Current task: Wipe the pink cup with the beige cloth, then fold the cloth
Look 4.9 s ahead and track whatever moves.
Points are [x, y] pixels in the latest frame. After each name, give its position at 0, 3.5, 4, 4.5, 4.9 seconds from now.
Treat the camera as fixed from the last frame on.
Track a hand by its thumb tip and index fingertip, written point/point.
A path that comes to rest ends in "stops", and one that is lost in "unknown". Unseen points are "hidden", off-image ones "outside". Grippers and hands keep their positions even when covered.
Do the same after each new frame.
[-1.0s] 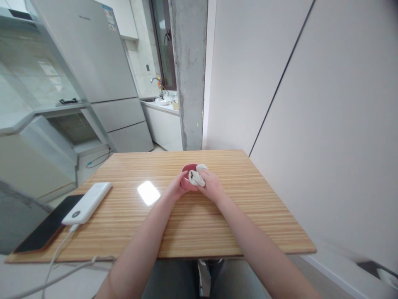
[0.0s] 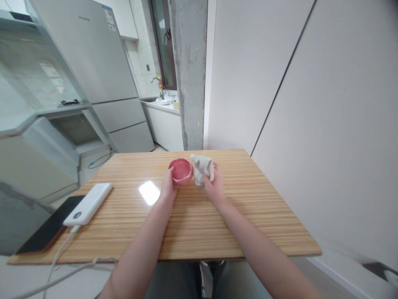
pink cup: [181, 171] [197, 177] [195, 178] [196, 174] [190, 172]
beige cloth: [203, 169] [209, 165] [207, 165] [212, 170] [206, 176]
left hand: [176, 167]/[177, 166] [192, 171]/[195, 171] [190, 170]/[193, 170] [194, 173]/[193, 169] [186, 170]/[185, 168]
right hand: [202, 175]/[201, 164] [207, 166]/[202, 165] [206, 167]/[202, 166] [208, 168]/[205, 166] [205, 169]/[200, 168]

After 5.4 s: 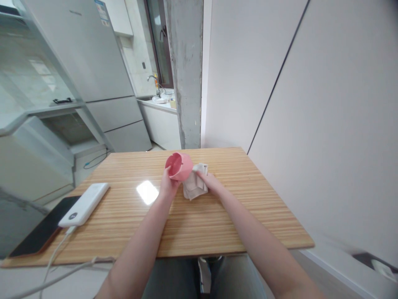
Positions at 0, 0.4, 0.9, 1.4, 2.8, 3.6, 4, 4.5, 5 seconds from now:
pink cup: [178, 167] [197, 172] [245, 162] stops
beige cloth: [195, 183] [190, 191] [190, 191] [190, 187] [193, 178] [194, 176] [192, 176] [189, 176] [188, 177]
left hand: [173, 166]/[178, 162] [188, 168]/[191, 166] [202, 186]/[203, 185] [202, 198]/[200, 189] [165, 166]/[166, 169] [171, 174]/[171, 179] [171, 177]/[166, 179] [168, 181]/[165, 174] [195, 184]/[203, 176]
right hand: [195, 172]/[195, 173] [204, 167]/[204, 160] [253, 162]/[257, 156] [254, 164]/[251, 161] [218, 168]/[218, 161] [216, 177]/[217, 168] [212, 174]/[212, 166] [204, 177]/[210, 168] [200, 186]/[199, 176]

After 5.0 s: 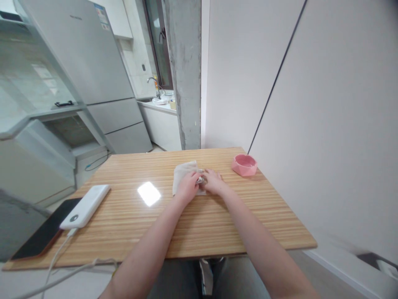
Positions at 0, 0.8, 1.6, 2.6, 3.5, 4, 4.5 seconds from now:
pink cup: [244, 165] [244, 165] [244, 165] [244, 162] [155, 170] [146, 175] [136, 180]
beige cloth: [188, 178] [192, 181] [265, 198] stops
left hand: [196, 184]/[203, 176] [181, 169]/[183, 174] [199, 190]/[197, 191] [200, 188]/[199, 190] unknown
right hand: [200, 187]/[199, 176] [185, 188]/[187, 189] [213, 184]/[211, 181] [234, 165]/[237, 160] [159, 180]/[158, 182] unknown

